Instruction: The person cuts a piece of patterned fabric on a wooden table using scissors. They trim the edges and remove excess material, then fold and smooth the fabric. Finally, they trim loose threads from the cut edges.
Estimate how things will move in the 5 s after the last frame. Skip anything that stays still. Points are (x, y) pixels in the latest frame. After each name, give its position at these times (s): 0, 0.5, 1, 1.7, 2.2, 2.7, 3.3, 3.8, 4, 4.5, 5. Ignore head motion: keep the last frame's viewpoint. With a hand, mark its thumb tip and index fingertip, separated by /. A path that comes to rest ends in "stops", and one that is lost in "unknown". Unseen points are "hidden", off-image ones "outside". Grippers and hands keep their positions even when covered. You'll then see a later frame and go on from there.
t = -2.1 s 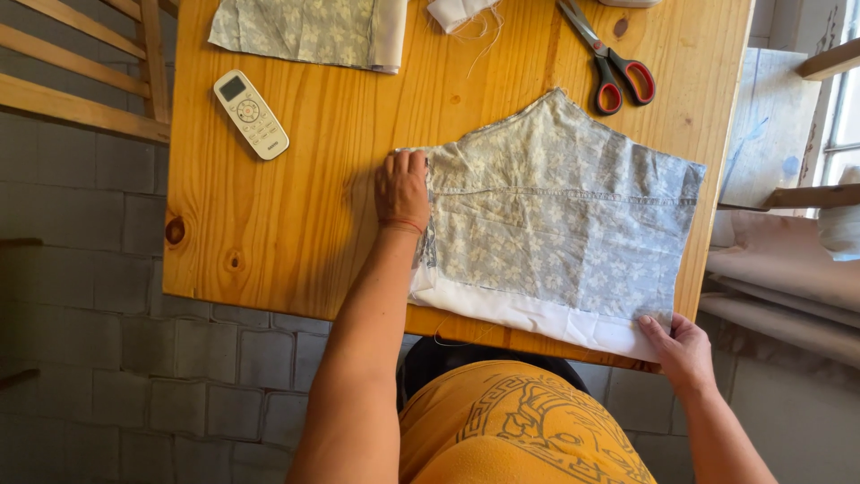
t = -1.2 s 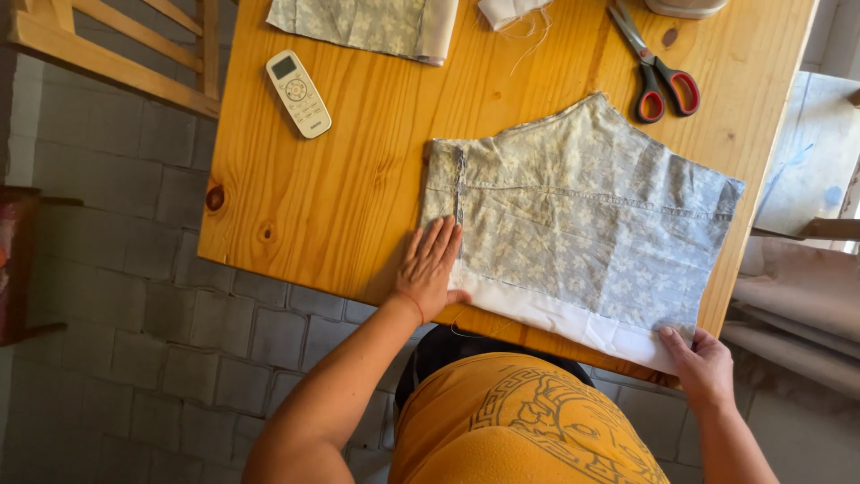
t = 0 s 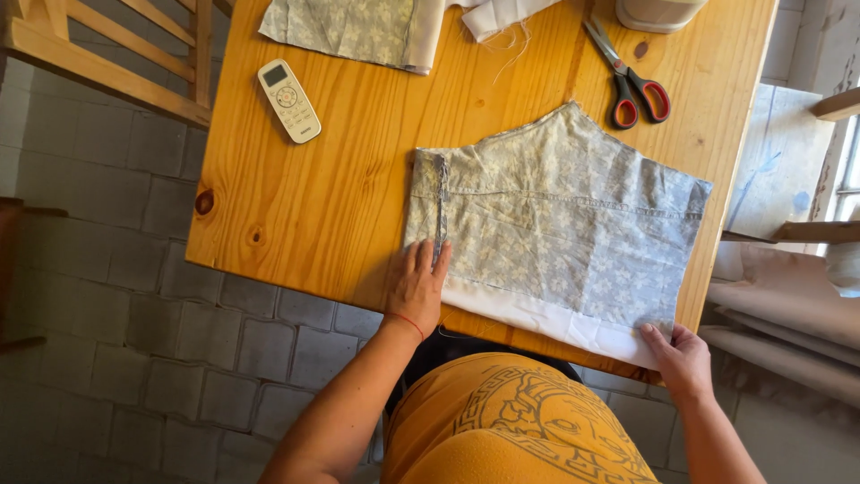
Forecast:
large grey floral fabric with white hem: (554, 239) (540, 240) (539, 240) (545, 238) (547, 238) (546, 234) (540, 237) stops
left hand: (423, 281)/(446, 245) (353, 269)/(346, 251) (355, 280)/(356, 242) (370, 262)/(383, 256) (377, 249)/(380, 254) (373, 228)/(390, 228) (384, 258)/(364, 261) (463, 237)/(442, 172) (433, 219)/(397, 160) (435, 226)/(404, 163) (437, 214)/(408, 163)
right hand: (643, 326)/(646, 338) (643, 325)/(647, 335) (657, 325)/(658, 335) (656, 373)/(655, 331) (663, 382)/(653, 333) (646, 374)/(649, 337) (640, 343)/(648, 347) (549, 266)/(595, 221) (548, 260)/(592, 217) (622, 113)/(638, 92) (639, 110)/(654, 115)

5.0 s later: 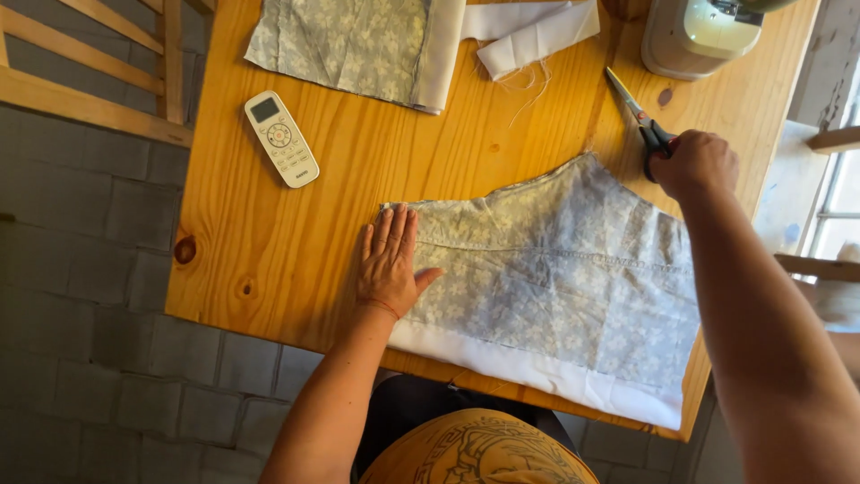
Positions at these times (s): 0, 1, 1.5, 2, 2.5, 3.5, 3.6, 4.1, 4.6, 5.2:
scissors with red and black handles: (645, 124) (359, 433) (362, 411) (365, 418) (362, 388) stops
left hand: (443, 268)/(413, 213) (337, 351)/(345, 341) (359, 328)/(374, 349) (385, 336)/(380, 331) (382, 341)/(378, 338) stops
right hand: (656, 160)/(671, 165) (353, 470)/(357, 460) (354, 443)/(363, 426) (353, 444)/(362, 434) (347, 408)/(359, 406) (350, 412)/(361, 410) (352, 408)/(362, 409) (355, 406)/(364, 413) (354, 399)/(363, 407) (349, 397)/(358, 410)

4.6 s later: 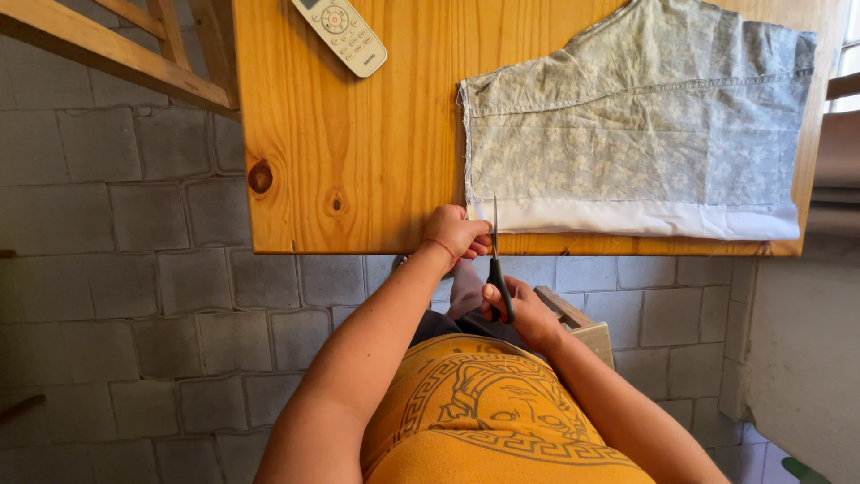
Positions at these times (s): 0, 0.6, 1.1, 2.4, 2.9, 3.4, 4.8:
scissors with red and black handles: (494, 259) (494, 259) (495, 256) (496, 248) (496, 241) (496, 231) (501, 205)
right hand: (479, 285)/(483, 296) (474, 284)/(481, 298) (475, 281)/(485, 293) (476, 271)/(486, 293) (478, 264)/(489, 286) (478, 251)/(487, 275) (485, 221)/(491, 253)

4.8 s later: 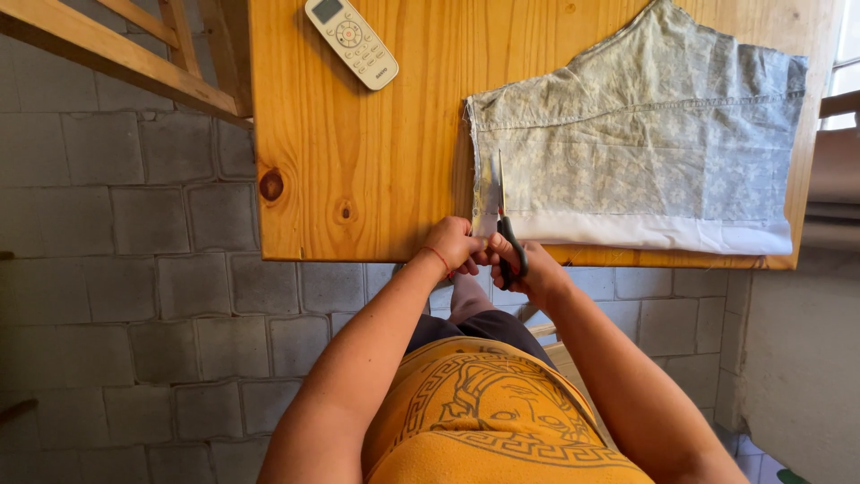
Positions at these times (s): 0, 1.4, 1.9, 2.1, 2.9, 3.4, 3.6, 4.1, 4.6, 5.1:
scissors with red and black handles: (503, 215) (506, 183) (506, 176) (508, 169) (506, 160) (505, 147) (504, 148) (507, 134) (507, 122) (502, 122)
right hand: (487, 231)/(492, 262) (492, 195)/(499, 230) (492, 189)/(498, 224) (494, 179)/(501, 216) (488, 174)/(504, 212) (487, 158)/(497, 197) (487, 163)/(503, 201) (489, 146)/(501, 185) (489, 134)/(501, 176) (487, 137)/(508, 177)

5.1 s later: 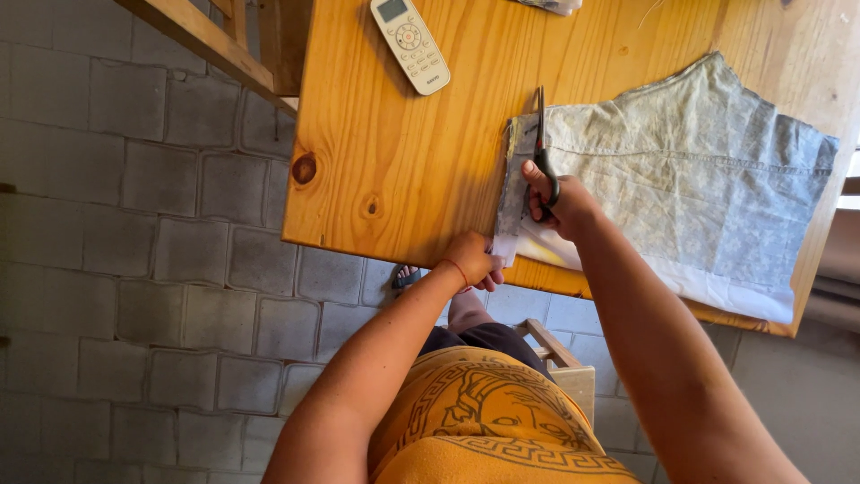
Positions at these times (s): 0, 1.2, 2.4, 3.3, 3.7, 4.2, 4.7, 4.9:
large grey floral fabric with white hem: (675, 191) (682, 194) (681, 190) (698, 208) (700, 155) (626, 142) (630, 137) (635, 137)
scissors with red and black handles: (540, 148) (679, 237) (596, 229) (851, 9) outside (770, 53) (796, 58) (800, 55)
narrow floral fabric strip with white ends: (516, 191) (430, 174) stops
left hand: (501, 261)/(500, 265) (517, 265)/(518, 267) (560, 231)/(564, 219) (548, 268)/(542, 271) (566, 291)/(561, 296) (527, 225)/(503, 199) (520, 158)/(511, 161) (537, 170)/(517, 187)
right hand: (523, 159)/(536, 201) (638, 255)/(660, 255) (562, 237)/(573, 233) (803, 57)/(819, 50) outside (754, 99)/(765, 95) (815, 91)/(816, 74) (804, 94)/(825, 62)

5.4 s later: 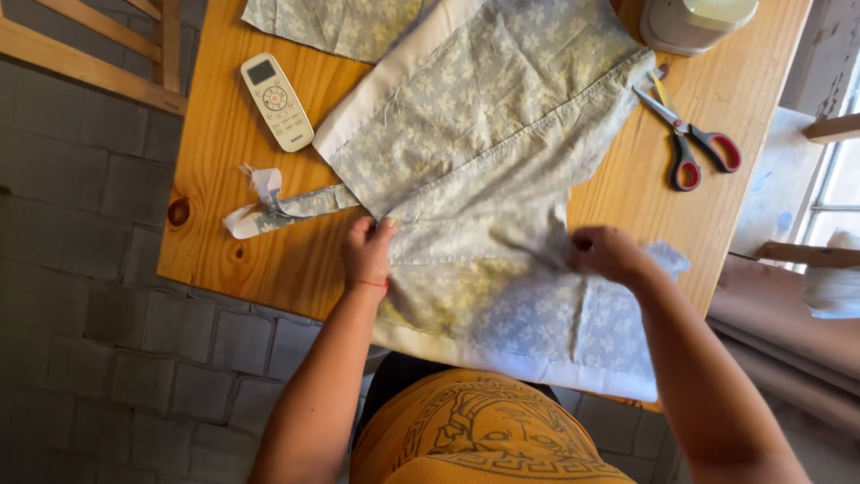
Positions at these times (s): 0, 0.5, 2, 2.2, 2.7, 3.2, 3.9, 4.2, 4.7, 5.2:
large grey floral fabric with white hem: (497, 215) (485, 233) (470, 234) (507, 251) (548, 269) (532, 261) (524, 268) (534, 284) (533, 276) (523, 262)
scissors with red and black handles: (683, 129) (683, 129) (683, 129) (683, 129) (683, 129) (683, 129) (683, 129) (640, 120) (635, 99) outside
left hand: (391, 222)/(386, 228) (389, 246)/(383, 239) (502, 254)/(515, 259) (505, 220)/(510, 220) (593, 277)/(593, 283) (580, 278)/(585, 274) (573, 272)/(573, 270) (584, 276)/(585, 276) (585, 275)/(582, 273) (584, 279)/(582, 265)
right hand: (565, 257)/(572, 249) (549, 225)/(559, 228) (529, 310)/(543, 294) (620, 342)/(632, 342) (769, 356)/(771, 334) outside (683, 189)/(705, 118) (630, 133)/(649, 102) (622, 104)/(626, 70) outside

